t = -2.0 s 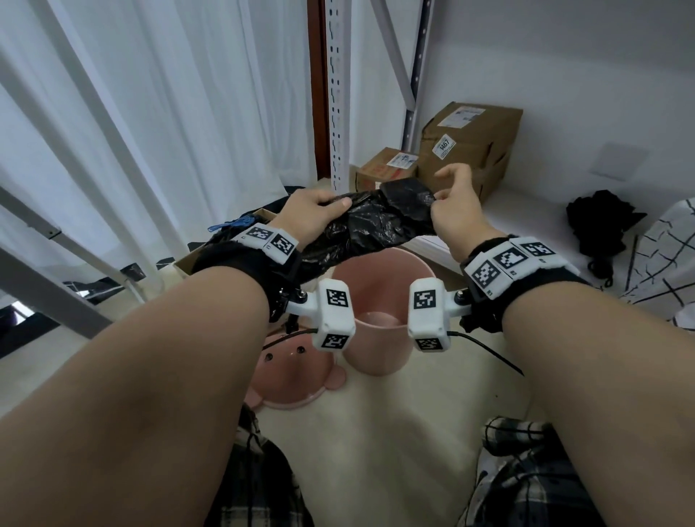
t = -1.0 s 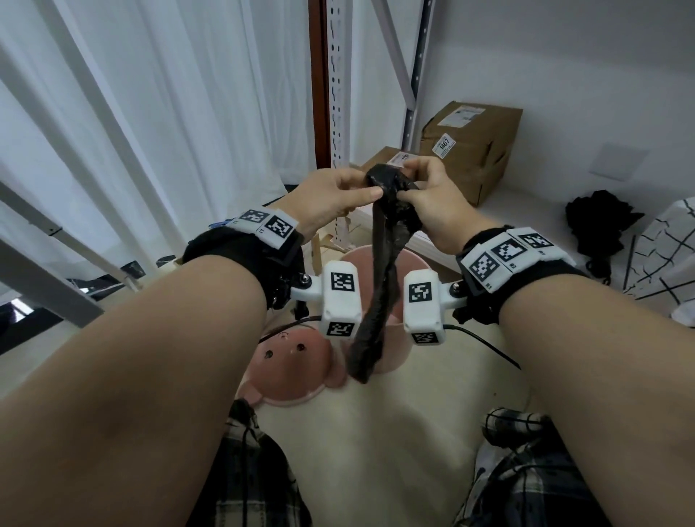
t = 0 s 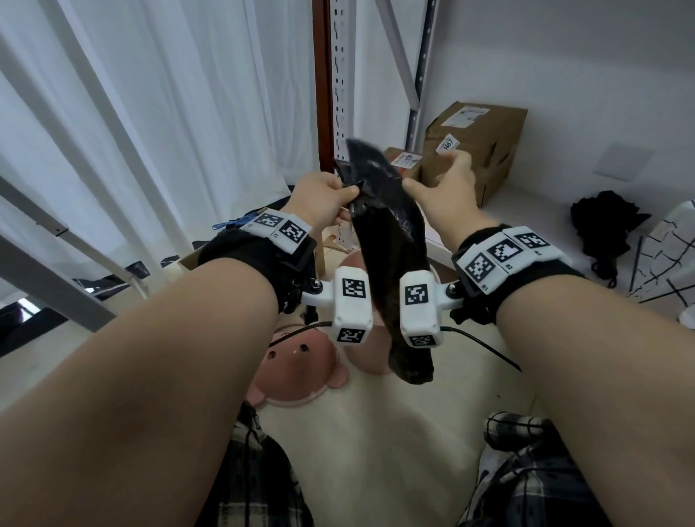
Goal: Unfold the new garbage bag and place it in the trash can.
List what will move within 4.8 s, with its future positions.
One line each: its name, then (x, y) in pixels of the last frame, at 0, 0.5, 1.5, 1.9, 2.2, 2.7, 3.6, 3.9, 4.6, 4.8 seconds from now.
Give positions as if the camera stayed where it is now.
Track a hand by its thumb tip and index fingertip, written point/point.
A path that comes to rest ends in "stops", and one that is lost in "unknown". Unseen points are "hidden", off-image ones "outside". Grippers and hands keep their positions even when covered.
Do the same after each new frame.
black garbage bag: (389, 250) (376, 247) (378, 205) (358, 207) (367, 222) (373, 248) (379, 265) (377, 276) (368, 272) (368, 271)
left hand: (356, 188)/(351, 198) (378, 196)/(377, 207) (348, 160)/(333, 166) (326, 149)/(329, 166) (335, 176)/(327, 181) (302, 194)/(300, 202) (314, 192)/(312, 192) (366, 207)/(371, 202) (326, 180)/(335, 172) (302, 192)/(323, 186)
right hand: (406, 176)/(434, 157) (373, 179)/(368, 194) (419, 194)/(418, 184) (442, 127)/(392, 144) (413, 185)/(418, 177) (453, 198)/(446, 191) (486, 233)/(505, 216) (385, 181)/(407, 154) (388, 240)/(386, 216) (418, 231)/(421, 227)

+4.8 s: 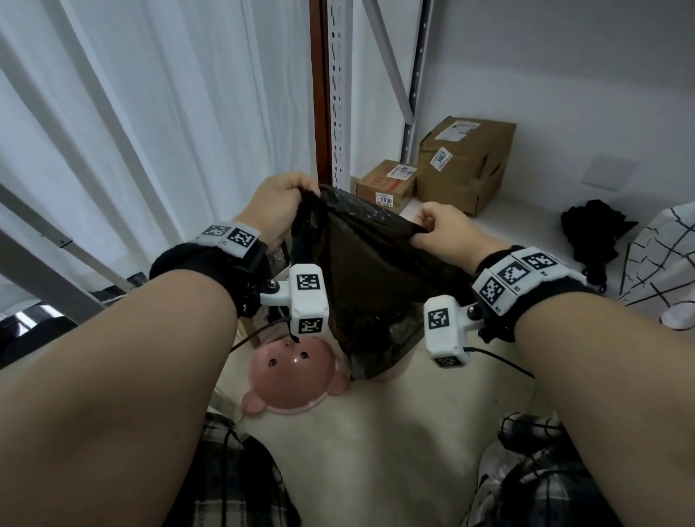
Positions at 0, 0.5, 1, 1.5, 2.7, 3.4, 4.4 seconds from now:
black garbage bag: (367, 277) (365, 290) (365, 291) (382, 288) (375, 275) (377, 279) (367, 270)
left hand: (303, 203)/(323, 198) (348, 217)/(366, 192) (281, 213)/(291, 204) (314, 232)/(314, 221) (345, 228)/(323, 201) (327, 238)/(337, 230) (312, 237)/(308, 215)
right hand: (414, 239)/(416, 235) (369, 240)/(372, 215) (407, 257)/(416, 258) (455, 242)/(450, 253) (397, 221)/(404, 228) (421, 229)/(409, 221) (402, 239)/(421, 238)

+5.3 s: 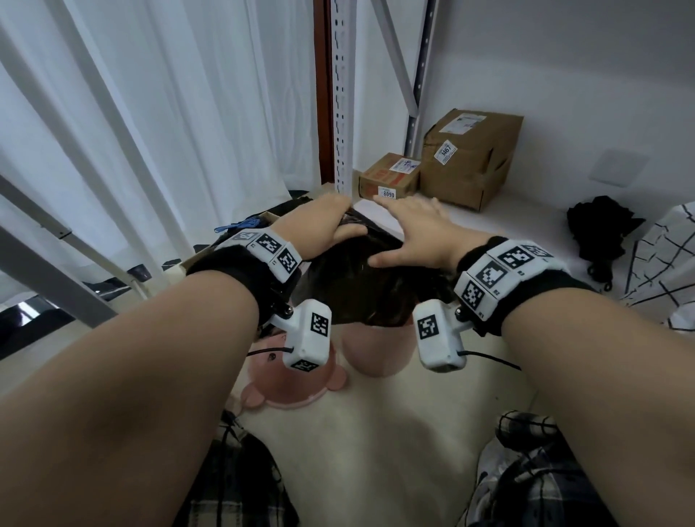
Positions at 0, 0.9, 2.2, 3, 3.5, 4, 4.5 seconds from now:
black garbage bag: (367, 274) (375, 253) (382, 243) (361, 250) (373, 227) (377, 226) (377, 215)
left hand: (367, 228)/(351, 217) (325, 227)/(327, 215) (381, 255)/(370, 216) (361, 228)/(369, 217) (377, 250)/(351, 205) (342, 230)/(323, 225) (343, 228)/(327, 237)
right hand: (369, 260)/(375, 200) (428, 244)/(431, 253) (398, 221)/(383, 205) (366, 250)/(371, 230) (405, 226)/(393, 225) (427, 227)/(412, 227) (383, 251)/(397, 172)

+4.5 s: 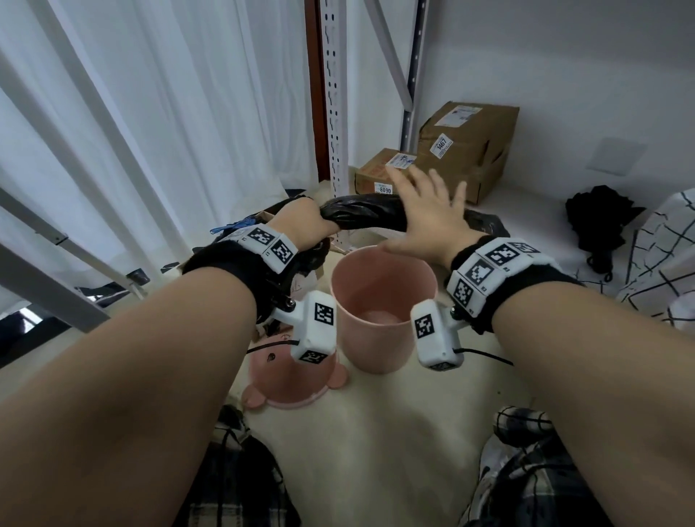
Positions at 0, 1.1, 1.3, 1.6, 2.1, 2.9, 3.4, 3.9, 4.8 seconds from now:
black garbage bag: (371, 212) (373, 264) (378, 271) (386, 267) (387, 267) (378, 263) (383, 256) (387, 265) (372, 276)
left hand: (337, 226)/(321, 236) (359, 218)/(359, 227) (368, 242)/(366, 241) (380, 220)/(379, 226) (370, 227)/(365, 224) (359, 212)/(357, 222) (351, 216)/(341, 217) (378, 229)/(373, 231) (378, 217)/(367, 210)
right hand: (378, 248)/(390, 168) (397, 240)/(402, 217) (373, 235)/(382, 226) (389, 244)/(391, 240) (382, 231)/(390, 239) (384, 246)/(395, 236) (408, 218)/(414, 232) (403, 232)/(387, 216) (384, 228)/(391, 228)

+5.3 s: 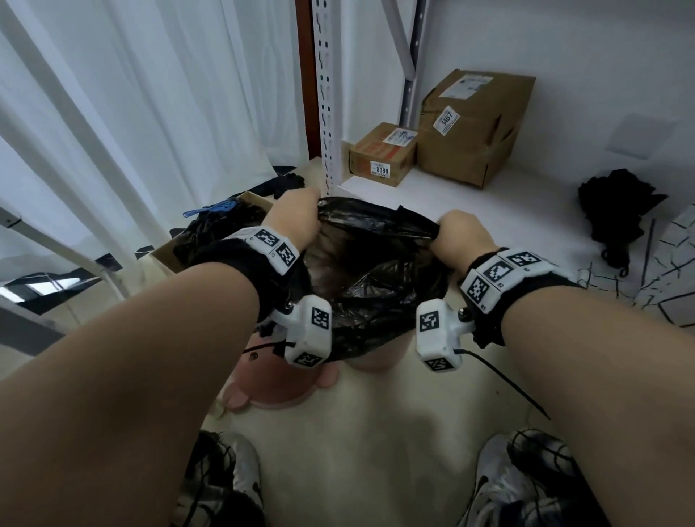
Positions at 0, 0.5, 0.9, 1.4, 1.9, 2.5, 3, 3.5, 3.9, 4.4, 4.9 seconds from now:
black garbage bag: (371, 274) (367, 273) (365, 284) (369, 285) (369, 281) (365, 286) (367, 276) (370, 274) (378, 279) (375, 283) (368, 257)
pink trash can: (380, 355) (380, 355) (380, 355) (380, 355) (380, 355) (380, 355) (380, 355) (380, 355) (380, 355) (380, 355) (367, 315)
left hand: (322, 209)/(317, 210) (353, 232)/(345, 235) (347, 245)/(345, 231) (312, 259)/(309, 243) (336, 234)/(336, 246) (338, 244)/(329, 239) (323, 234)/(316, 223) (324, 239)/(325, 236) (358, 241)/(340, 253) (335, 281)/(312, 294) (321, 283)/(317, 278)
right hand: (434, 237)/(438, 243) (368, 235)/(389, 210) (406, 257)/(400, 244) (430, 263)/(431, 267) (383, 250)/(390, 254) (407, 257)/(412, 244) (418, 242)/(404, 237) (424, 240)/(421, 229) (407, 251)/(418, 266) (412, 282)/(423, 296) (417, 282)/(407, 258)

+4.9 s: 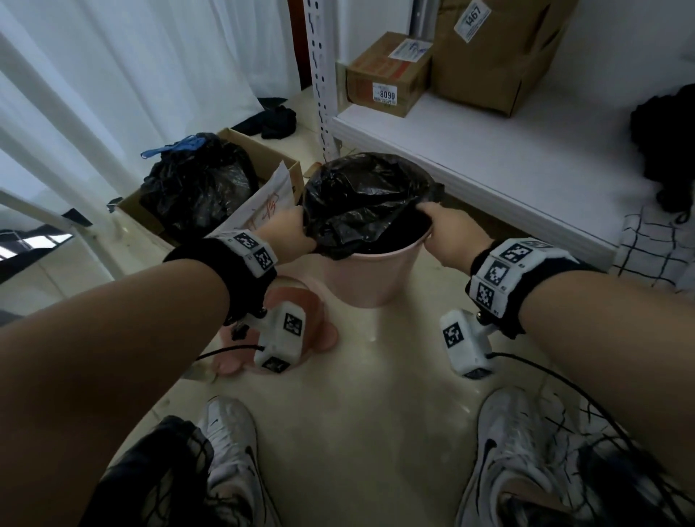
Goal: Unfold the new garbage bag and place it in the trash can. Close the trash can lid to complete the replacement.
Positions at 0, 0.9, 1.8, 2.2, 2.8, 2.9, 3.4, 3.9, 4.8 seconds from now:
black garbage bag: (369, 204) (375, 215) (383, 257) (390, 266) (378, 275) (382, 271) (393, 252) (398, 247) (372, 249)
pink bear-face trash can lid: (280, 318) (280, 318) (280, 318) (280, 318) (280, 318) (280, 318) (280, 318) (280, 318) (266, 322)
pink trash can: (369, 274) (365, 288) hidden hidden hidden hidden (385, 332) hidden hidden
left hand: (312, 238)/(308, 231) (342, 234)/(328, 237) (330, 238)/(323, 225) (339, 234)/(343, 216) (325, 222)/(327, 212) (335, 226)/(327, 218) (335, 227)/(318, 223) (340, 226)/(332, 206) (273, 295)/(264, 281)
right hand: (430, 235)/(417, 205) (432, 256)/(425, 253) (395, 285)/(396, 249) (371, 289)/(368, 259) (435, 227)/(434, 218) (445, 224)/(444, 225) (472, 225)/(469, 237) (380, 284)/(395, 284) (291, 240)/(293, 242)

